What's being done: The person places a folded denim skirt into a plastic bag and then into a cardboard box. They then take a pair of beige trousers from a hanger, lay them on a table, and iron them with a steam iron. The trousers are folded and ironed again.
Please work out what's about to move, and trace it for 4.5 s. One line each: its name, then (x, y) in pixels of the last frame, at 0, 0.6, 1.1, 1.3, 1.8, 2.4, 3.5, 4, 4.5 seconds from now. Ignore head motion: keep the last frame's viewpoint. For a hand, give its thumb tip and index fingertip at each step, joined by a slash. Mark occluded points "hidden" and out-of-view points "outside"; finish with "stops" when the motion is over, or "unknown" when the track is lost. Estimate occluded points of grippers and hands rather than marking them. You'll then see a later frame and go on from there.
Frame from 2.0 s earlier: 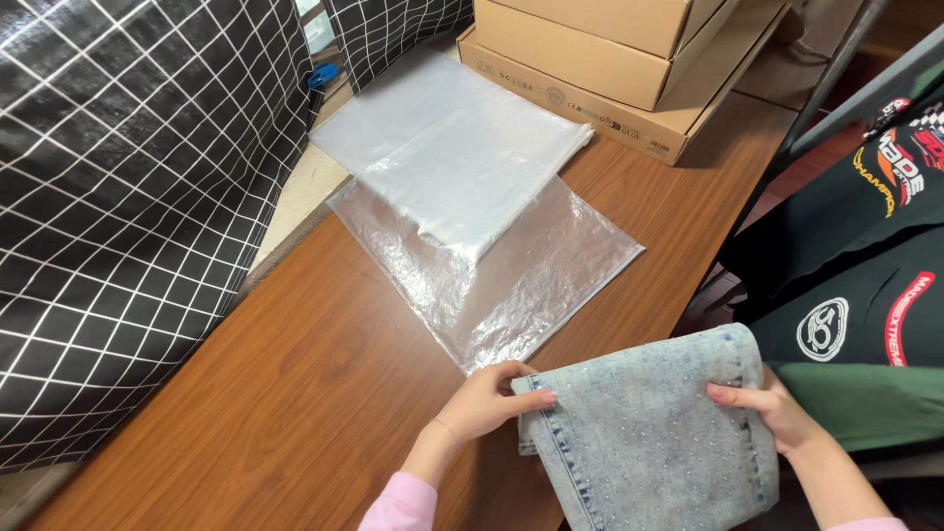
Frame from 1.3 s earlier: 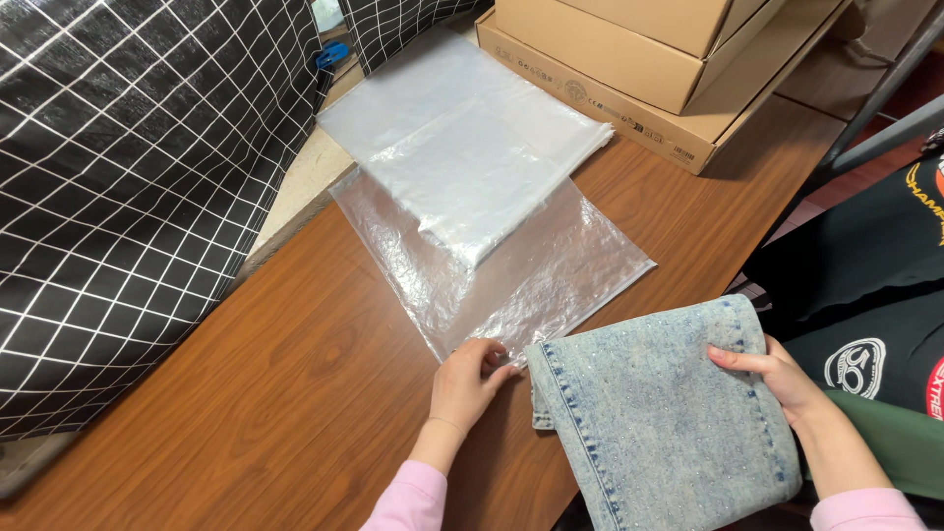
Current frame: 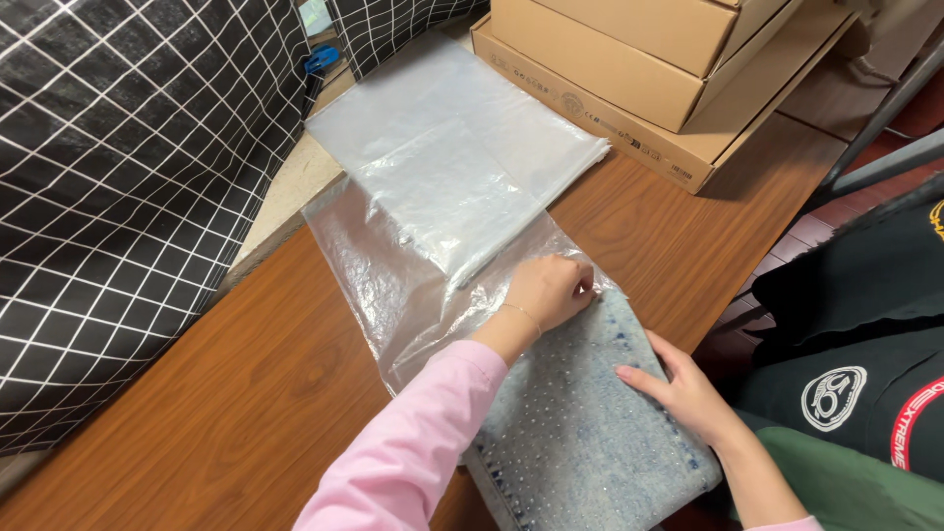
folded light blue denim skirt: (590, 420) (552, 420) (547, 431) (547, 420) (525, 391) (518, 390) (470, 354) (403, 269) (390, 247)
clear plastic zip bag: (443, 295) (482, 305) (480, 281) (467, 280) (413, 327) (429, 312) (431, 325) (429, 327) (443, 311)
left hand: (587, 292)/(581, 287) (620, 364)/(619, 372) (409, 414)/(384, 391) (412, 429)/(408, 403) (444, 469)/(439, 413) (582, 310)/(589, 317) (425, 481)/(410, 443) (435, 512)/(413, 469) (451, 495)/(398, 466)
right hand: (610, 372)/(615, 328) (606, 368)/(624, 334) (608, 394)/(602, 375) (615, 384)/(611, 376) (589, 362)/(592, 340) (613, 440)/(618, 415) (490, 421)/(497, 386) (427, 334)/(437, 304) (456, 310)/(483, 280)

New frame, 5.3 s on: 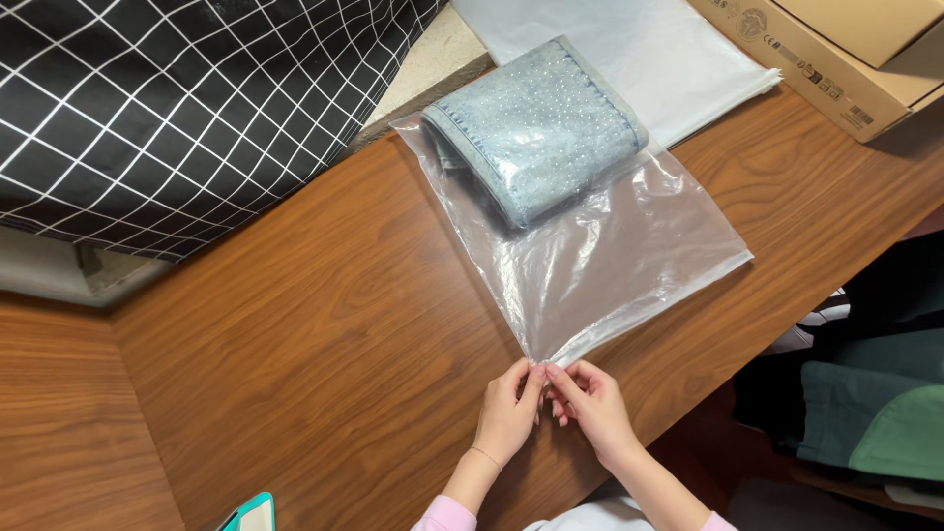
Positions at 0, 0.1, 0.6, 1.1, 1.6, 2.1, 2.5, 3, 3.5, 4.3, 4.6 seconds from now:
folded light blue denim skirt: (537, 133) (537, 133) (537, 133) (537, 133) (536, 137) (497, 241) (505, 363) (498, 358) (498, 358) (504, 359) (480, 333)
clear plastic zip bag: (572, 199) (566, 203) (557, 213) (567, 209) (558, 197) (513, 296) (507, 376) (501, 362) (501, 362) (495, 364) (469, 347)
left hand: (543, 367)/(534, 397) (541, 367)/(531, 397) (500, 373)/(488, 403) (477, 319)/(449, 286) (455, 274)/(487, 246) (421, 388)/(442, 365) (402, 483)/(442, 498) (384, 448)/(321, 456) (458, 390)/(423, 349) (398, 385)/(334, 377) (361, 372)/(353, 361)
right hand: (550, 370)/(554, 387) (558, 360)/(562, 381) (735, 271)/(738, 291) (701, 210)/(720, 171) (665, 184)/(639, 171) (639, 266)/(604, 272) (622, 320)/(631, 351) (577, 335)/(584, 302) (482, 367)/(461, 322) (551, 296)/(577, 259) (546, 272)/(541, 253)

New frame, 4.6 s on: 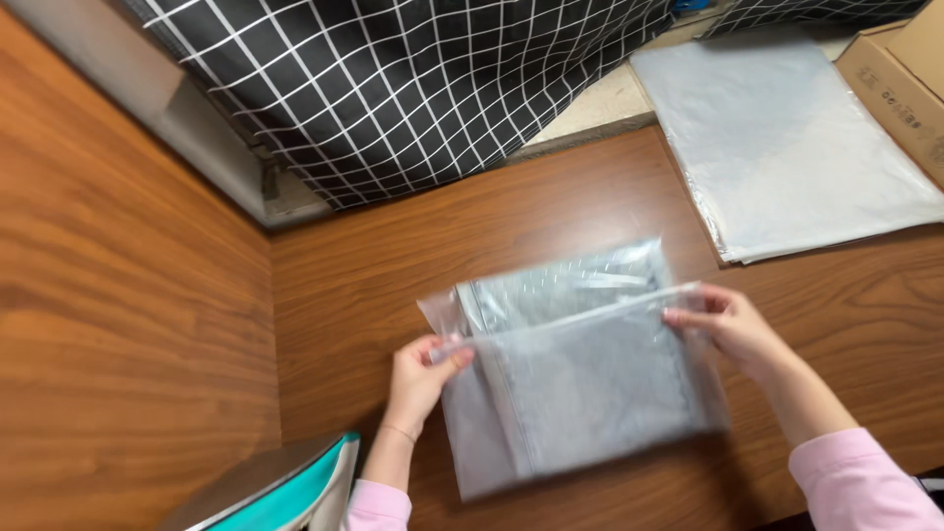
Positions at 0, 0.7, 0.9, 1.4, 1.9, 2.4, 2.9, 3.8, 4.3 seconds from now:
folded light blue denim skirt: (578, 358) (591, 402) (584, 398) (526, 408) (515, 423) stops
clear plastic zip bag: (571, 366) (575, 414) (569, 410) (515, 419) (503, 423) stops
left hand: (472, 353)/(464, 342) (430, 466)/(436, 477) (458, 450)/(449, 444) (398, 476)/(395, 459) outside outside outside outside outside
right hand: (666, 321)/(665, 303) (725, 394)/(719, 372) (693, 386)/(685, 374) (616, 398)/(620, 381) (567, 413)/(558, 408) outside outside outside outside

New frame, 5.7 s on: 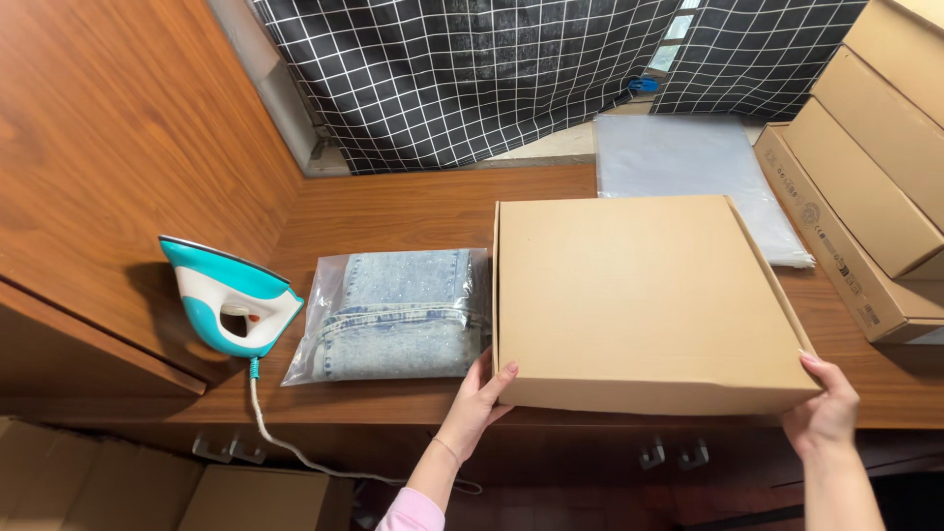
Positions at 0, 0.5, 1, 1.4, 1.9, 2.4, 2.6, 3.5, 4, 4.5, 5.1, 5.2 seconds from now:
folded light blue denim skirt: (398, 314) (398, 314) (398, 314) (398, 314) (398, 314) (398, 314) (403, 312) (404, 320) (606, 244) (605, 283) stops
clear plastic zip bag: (391, 316) (391, 316) (391, 316) (391, 316) (391, 316) (391, 316) (394, 307) (395, 317) (598, 247) (597, 287) stops
brown cardboard mailer box: (637, 299) (620, 286) (632, 281) (623, 266) (612, 260) (592, 240) (592, 240) (592, 240) (592, 240) (592, 240) (595, 211) (585, 204)
left hand: (513, 364)/(500, 344) (513, 333)/(487, 361) (536, 321)/(531, 352) (492, 108)/(508, 129) (446, 100)/(457, 98) (363, 257)/(368, 248) (342, 307)/(318, 289) (315, 327)/(330, 337) (503, 241)/(505, 258) (522, 283)/(507, 291) (458, 129)/(454, 150) (449, 122)/(443, 142)
right hand: (807, 358)/(788, 341) (761, 313)/(752, 305) (780, 335)/(768, 309) (768, 326)/(752, 318) (778, 333)/(776, 326) (673, 291)/(689, 282) (455, 281)/(468, 265) (446, 281)/(463, 288) (669, 200)/(684, 193) (671, 257)/(679, 241) (742, 283)/(738, 301) (731, 276)/(727, 303)

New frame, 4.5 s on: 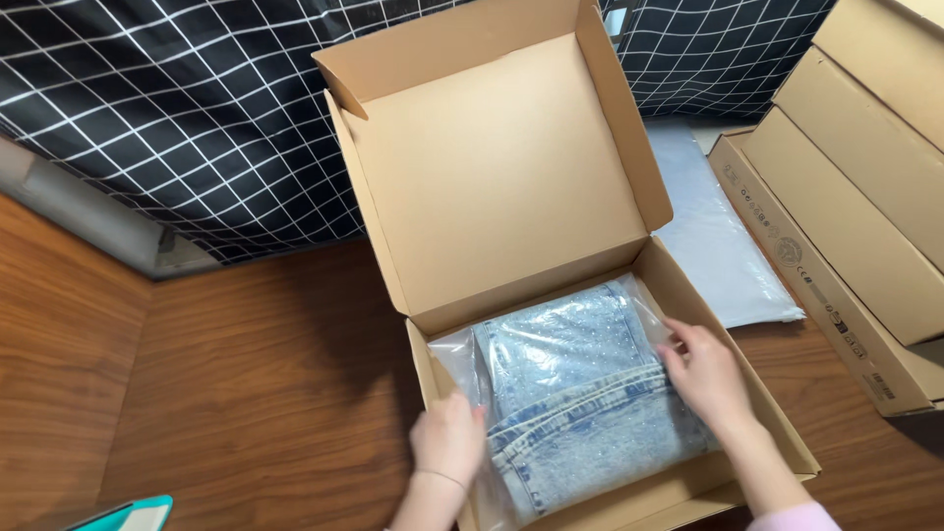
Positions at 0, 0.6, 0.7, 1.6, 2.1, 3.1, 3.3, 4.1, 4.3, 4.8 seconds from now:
brown cardboard mailer box: (553, 302) (558, 308) (544, 309) (396, 384) (346, 436) (238, 477) (229, 458) (202, 369) (221, 381) (363, 490)
left hand: (482, 406)/(464, 416) (357, 218)/(358, 243) (340, 216)/(339, 241) (208, 402)/(207, 416) outside/(207, 505) outside/(63, 493) outside/(79, 462) (10, 373)/(56, 341) (21, 394)/(23, 321) outside/(235, 511)
right hand: (659, 348)/(662, 319) (753, 384)/(747, 396) (742, 384)/(738, 410) (569, 406)/(556, 399) (570, 436)/(567, 440) (571, 429)/(572, 354) (577, 431)/(563, 325) (481, 280)/(475, 266) (488, 316)/(511, 236) (551, 397)/(525, 417)

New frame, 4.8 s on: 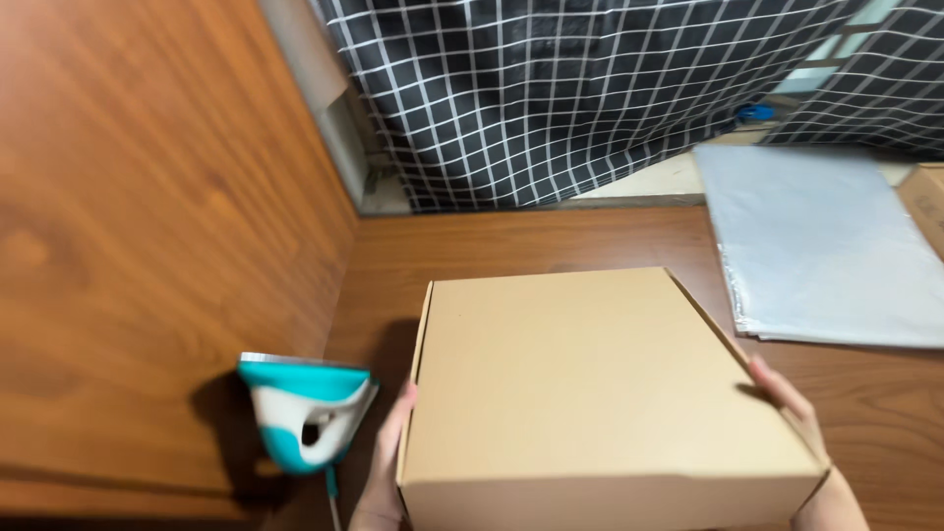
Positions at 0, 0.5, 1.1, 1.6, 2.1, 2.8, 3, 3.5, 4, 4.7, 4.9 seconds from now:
brown cardboard mailer box: (590, 391) (619, 455) outside outside outside outside outside outside outside hidden hidden
left hand: (414, 384)/(464, 390) outside outside outside outside outside outside outside outside outside unknown
right hand: (753, 361)/(710, 380) (745, 400)/(736, 404) outside outside outside outside outside outside outside unknown

